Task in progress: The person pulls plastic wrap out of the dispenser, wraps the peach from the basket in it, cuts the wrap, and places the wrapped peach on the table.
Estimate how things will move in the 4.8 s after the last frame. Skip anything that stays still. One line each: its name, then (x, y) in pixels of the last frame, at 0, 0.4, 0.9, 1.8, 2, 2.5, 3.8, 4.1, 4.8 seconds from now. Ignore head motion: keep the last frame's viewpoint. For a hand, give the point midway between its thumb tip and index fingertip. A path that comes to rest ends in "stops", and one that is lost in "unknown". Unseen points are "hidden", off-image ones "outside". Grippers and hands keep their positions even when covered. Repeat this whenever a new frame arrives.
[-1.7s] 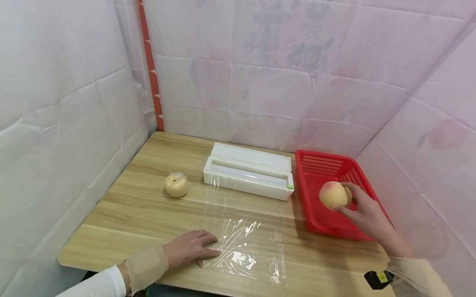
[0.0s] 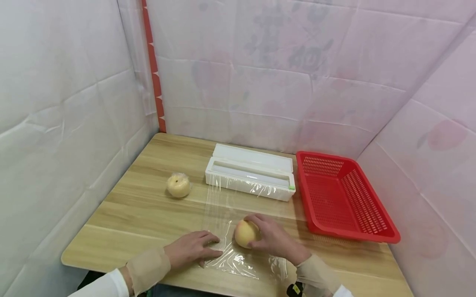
clear plastic wrap sheet: (242, 233) (242, 233) (244, 231) (244, 229) (244, 228) (245, 222) (246, 215) stops
left hand: (220, 267) (220, 267) (223, 264) (216, 269) (217, 262) (220, 250) (263, 244) (263, 241) (263, 225)
right hand: (253, 237) (252, 235) (252, 232) (268, 254) (270, 276) (274, 267) (280, 255) (281, 253) (274, 242)

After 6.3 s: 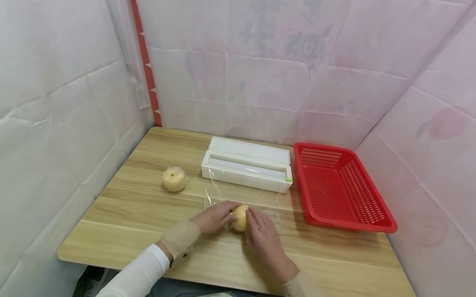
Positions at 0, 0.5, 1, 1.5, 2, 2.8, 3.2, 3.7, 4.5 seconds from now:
yellow-pink peach: (241, 218) (242, 215) (242, 214) (242, 213) (244, 210) (246, 203) (243, 200) (244, 196) (244, 192)
clear plastic wrap sheet: (242, 205) (242, 206) (241, 206) (243, 204) (244, 202) (246, 197) (243, 197) (244, 194) (244, 192)
left hand: (247, 213) (227, 219) (212, 203) (252, 216) (253, 212) (253, 204) (251, 202) (252, 195) (251, 194)
right hand: (255, 224) (253, 222) (252, 219) (252, 217) (253, 211) (254, 204) (252, 206) (253, 198) (255, 194)

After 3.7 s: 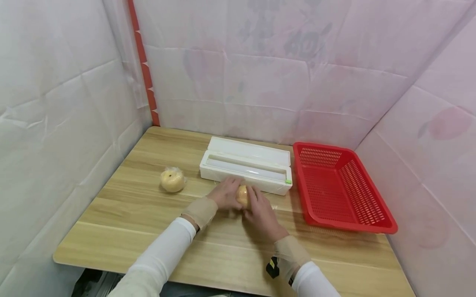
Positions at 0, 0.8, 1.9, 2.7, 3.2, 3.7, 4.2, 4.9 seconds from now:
left hand: (251, 196) (250, 195) (253, 194) (296, 187) (295, 191) (293, 198) (292, 197) (280, 186)
right hand: (252, 199) (254, 195) (276, 196) (283, 196) (284, 196) (289, 195) stops

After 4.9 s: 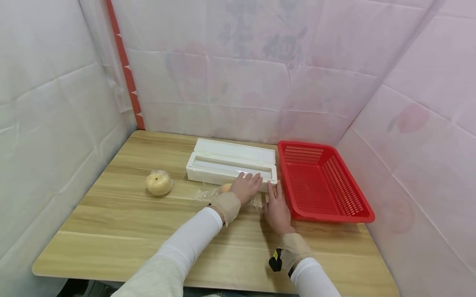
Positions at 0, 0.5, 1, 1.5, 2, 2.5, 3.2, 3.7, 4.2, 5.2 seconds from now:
yellow-pink peach: (228, 191) (228, 191) (228, 191) (228, 191) (228, 191) (228, 191) (228, 191) (228, 191) (228, 191) (220, 217)
clear plastic wrap sheet: (222, 192) (222, 192) (222, 192) (222, 192) (222, 192) (222, 192) (222, 192) (222, 192) (228, 214) (228, 213)
left hand: (266, 183) (254, 182) (239, 180) (222, 177) (213, 175) (199, 173) (202, 174) (203, 186) (204, 208) (226, 220)
right hand: (275, 193) (275, 194) (276, 193) (276, 193) (276, 194) (277, 193) (275, 191) (278, 189) (280, 193) (238, 235)

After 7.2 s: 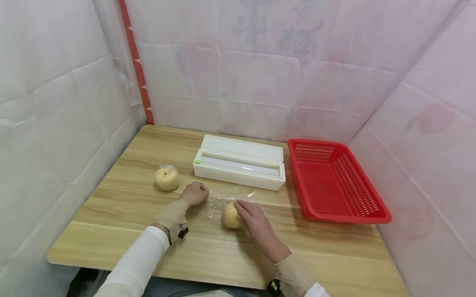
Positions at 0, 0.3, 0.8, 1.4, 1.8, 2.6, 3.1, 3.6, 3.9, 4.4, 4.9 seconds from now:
left hand: (212, 195) (204, 188) (207, 180) (236, 191) (241, 166) (244, 224) (246, 215) (242, 208) (241, 205) (244, 212) (244, 210)

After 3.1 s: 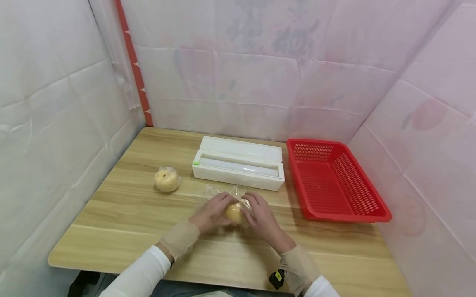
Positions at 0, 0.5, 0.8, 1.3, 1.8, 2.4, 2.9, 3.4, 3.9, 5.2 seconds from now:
clear plastic wrap sheet: (234, 205) (228, 204) (229, 205) (232, 207) (234, 207) (233, 208) (235, 205) (238, 207) (242, 211) (240, 221)
left hand: (245, 215) (241, 208) (240, 205) (243, 213) (243, 211) (244, 204) (242, 204) (248, 211) (252, 215) (256, 220)
right hand: (248, 206) (242, 216) (237, 215) (239, 212) (242, 209) (238, 210) (241, 206) (242, 211) (244, 200) (252, 201)

